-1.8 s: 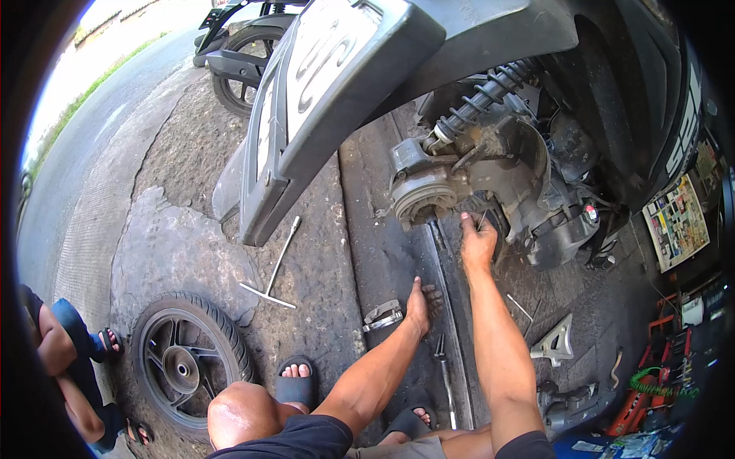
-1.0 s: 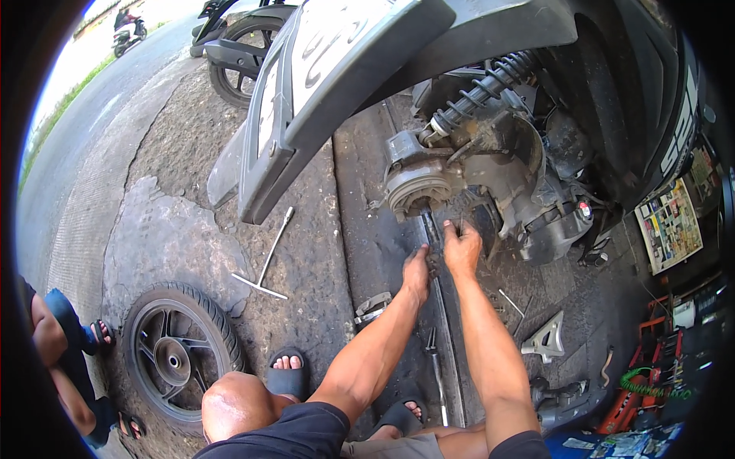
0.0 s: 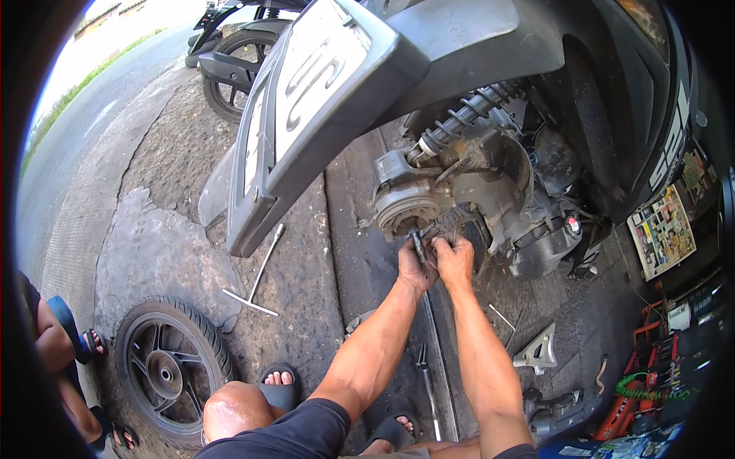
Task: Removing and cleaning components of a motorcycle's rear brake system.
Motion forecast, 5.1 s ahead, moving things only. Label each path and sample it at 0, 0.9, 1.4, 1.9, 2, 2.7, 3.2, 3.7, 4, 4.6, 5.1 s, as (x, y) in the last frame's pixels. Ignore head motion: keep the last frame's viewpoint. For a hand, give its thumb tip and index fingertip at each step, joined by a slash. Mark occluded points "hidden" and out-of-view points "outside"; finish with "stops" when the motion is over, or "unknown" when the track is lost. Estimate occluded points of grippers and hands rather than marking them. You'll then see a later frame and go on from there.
small screwdriver with yellow and black handle: (455, 238) (468, 223) (470, 221) (452, 222) (454, 217) (446, 220) hidden hidden hidden (435, 224) (442, 226)
left hand: (415, 234)/(433, 231) (430, 230)/(443, 228) (436, 240)/(450, 242) (439, 268)/(451, 274) (452, 300)/(456, 307) (450, 434)/(452, 430) (437, 347)/(442, 337) (429, 220)/(434, 209) (439, 222)/(439, 212) (424, 221)/(415, 218) (426, 218)/(415, 213)
right hand: (437, 239)/(434, 244) (449, 222)/(444, 229) (454, 220)/(452, 227) (442, 222)/(448, 221) (442, 217)/(449, 218) (438, 227)/(446, 212) (449, 211)/(450, 196) (449, 212)/(447, 200) (449, 214)/(446, 204) (429, 222)/(442, 217) (431, 225)/(440, 220)

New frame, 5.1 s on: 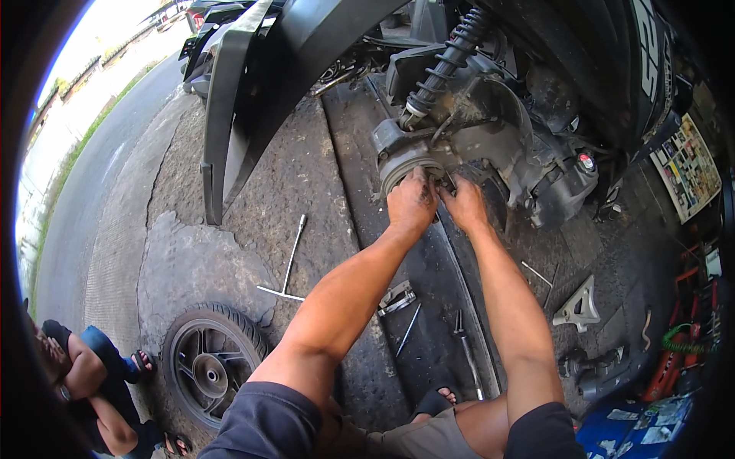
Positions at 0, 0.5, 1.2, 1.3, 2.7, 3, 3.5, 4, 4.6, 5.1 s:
small screwdriver with yellow and black handle: (451, 186) (468, 186) (468, 188) (466, 188) (449, 196) (451, 191) (452, 193) (455, 184) (452, 172) (466, 151)
left hand: (432, 179)/(420, 177) (432, 178)/(422, 174) (438, 167)/(432, 156) (438, 166)/(433, 155) (439, 168)/(433, 157) (436, 162)/(428, 151) (438, 161)/(426, 149) (433, 154)/(424, 147) (440, 145)/(433, 144) (455, 126)/(446, 127)
right hand: (440, 186)/(449, 180) (452, 187)/(453, 185) (470, 193)/(462, 183) (470, 193)/(462, 182) (447, 196)/(450, 184) (450, 193)/(452, 183) (449, 194)/(450, 184) (453, 185)/(460, 171) (445, 173)/(450, 169) (461, 151)/(462, 147)

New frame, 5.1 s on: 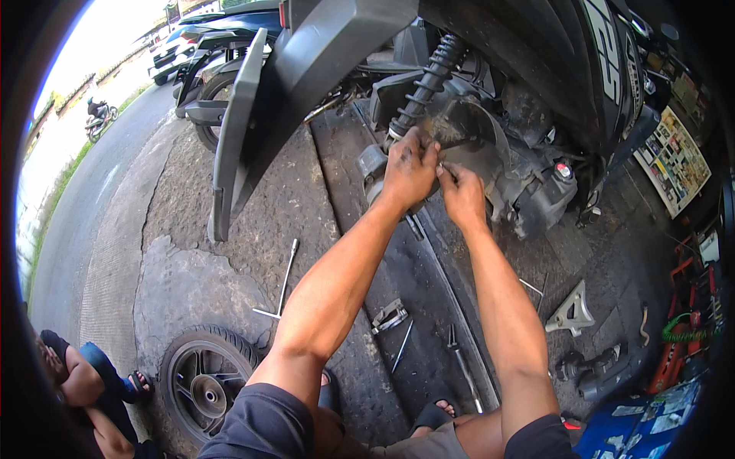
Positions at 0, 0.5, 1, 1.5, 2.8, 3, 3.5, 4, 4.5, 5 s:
small screwdriver with yellow and black handle: (447, 171) (437, 187) (437, 184) (452, 172) (463, 220) (467, 219) (471, 226) (469, 228) (467, 235) (462, 325)
left hand: (434, 148)/(426, 150) (430, 144)/(421, 145) (422, 137)/(416, 138) (415, 123)/(413, 127) (355, 231)/(355, 234) (356, 221)/(358, 225) (360, 220)/(362, 224) (356, 217)/(357, 220) (351, 212)/(359, 227) (354, 214)/(357, 228)
right hand: (442, 171)/(443, 167) (433, 186)/(434, 182) (434, 184)/(438, 180) (452, 165)/(456, 165) (457, 230)/(462, 229) (464, 229)/(465, 225) (473, 238)/(469, 232) (471, 239)/(467, 226) (467, 244)/(464, 234) (467, 334)/(468, 335)

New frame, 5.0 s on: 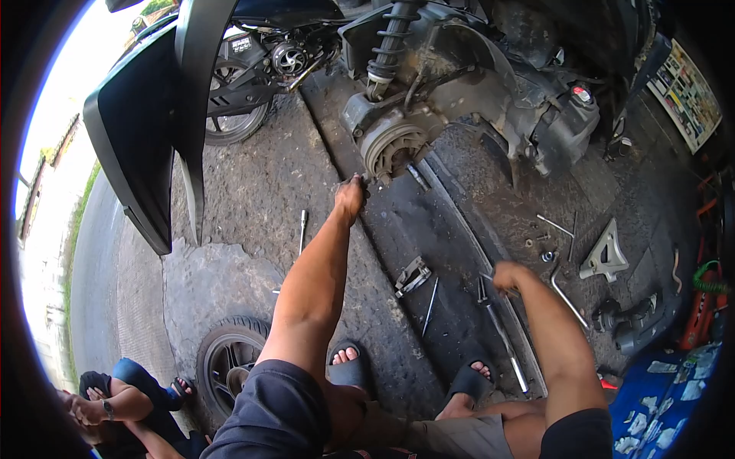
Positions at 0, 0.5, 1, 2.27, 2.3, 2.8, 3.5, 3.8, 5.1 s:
small screwdriver with yellow and black handle: (490, 278) (498, 311) stops
left hand: (357, 173)/(364, 187) (357, 173)/(365, 190) (357, 173)/(366, 190) (365, 183)/(356, 175) (363, 184)/(353, 176) (364, 184)/(354, 176) (359, 200)/(344, 189) (353, 203)/(341, 196) (343, 156)/(341, 160)
right hand: (497, 288)/(499, 288) (507, 259)/(514, 257) (501, 247)/(508, 248) (500, 243)/(508, 242) (500, 242)/(509, 241) (499, 241)/(508, 240) (510, 234)/(514, 223) (505, 230)/(508, 221) (489, 230)/(498, 224)

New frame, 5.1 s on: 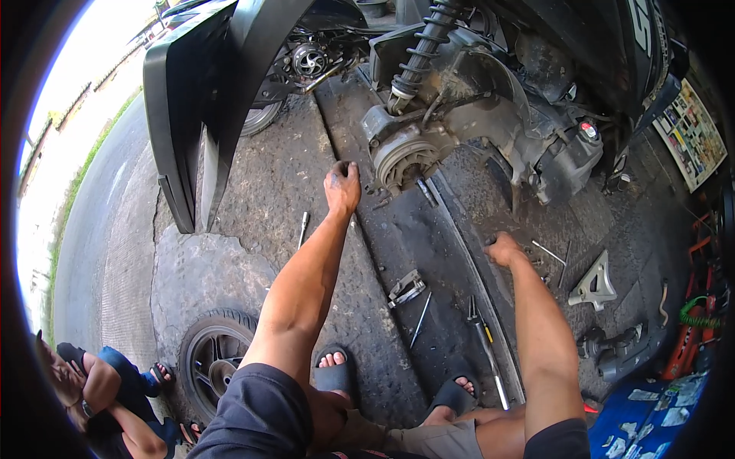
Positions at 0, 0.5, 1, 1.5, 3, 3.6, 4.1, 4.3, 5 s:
left hand: (354, 163)/(351, 167) (370, 145)/(350, 125) (377, 146)/(355, 125) (378, 146)/(355, 123) (380, 146)/(359, 123) (381, 145)/(360, 123) (381, 144)/(358, 124) (382, 143)/(360, 121) (393, 144)/(384, 126)
right hand: (486, 251)/(494, 246) (487, 251)/(495, 248) (484, 249)/(492, 245) (484, 248)/(491, 246) (489, 244)/(494, 243) (488, 243)/(494, 240) (488, 240)/(492, 238) (492, 240)/(495, 237) (504, 224)/(506, 225)

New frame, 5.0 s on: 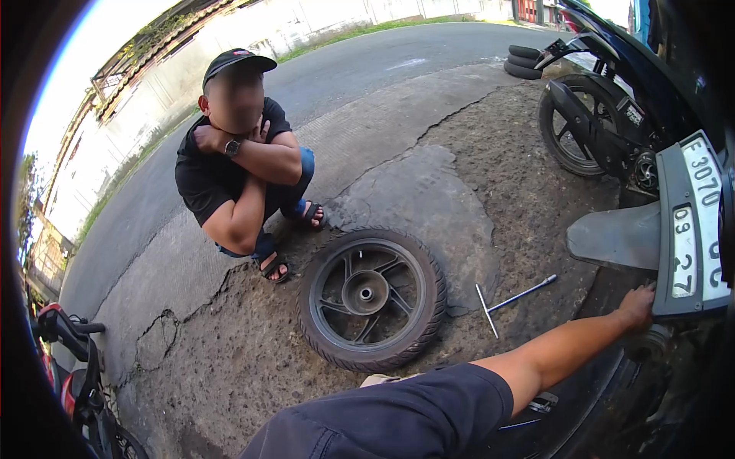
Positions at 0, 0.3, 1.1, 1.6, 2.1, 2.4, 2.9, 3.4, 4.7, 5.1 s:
left hand: (649, 315)/(657, 296) (649, 316)/(656, 296) (637, 317)/(634, 307) (609, 315)/(601, 312) (582, 326)/(582, 323) (583, 318)/(576, 308) (608, 305)/(613, 288) (648, 292)/(660, 247) (688, 346)/(695, 336) (694, 342)/(703, 324)
right hand: (606, 431)/(604, 433) (608, 421)/(606, 423) (608, 405)/(606, 406) (609, 401)/(607, 402) (610, 415)/(610, 416) (613, 422)/(608, 429) (615, 426)/(610, 431) (617, 421)/(613, 426) (605, 457)/(609, 455) (619, 457)/(625, 454)

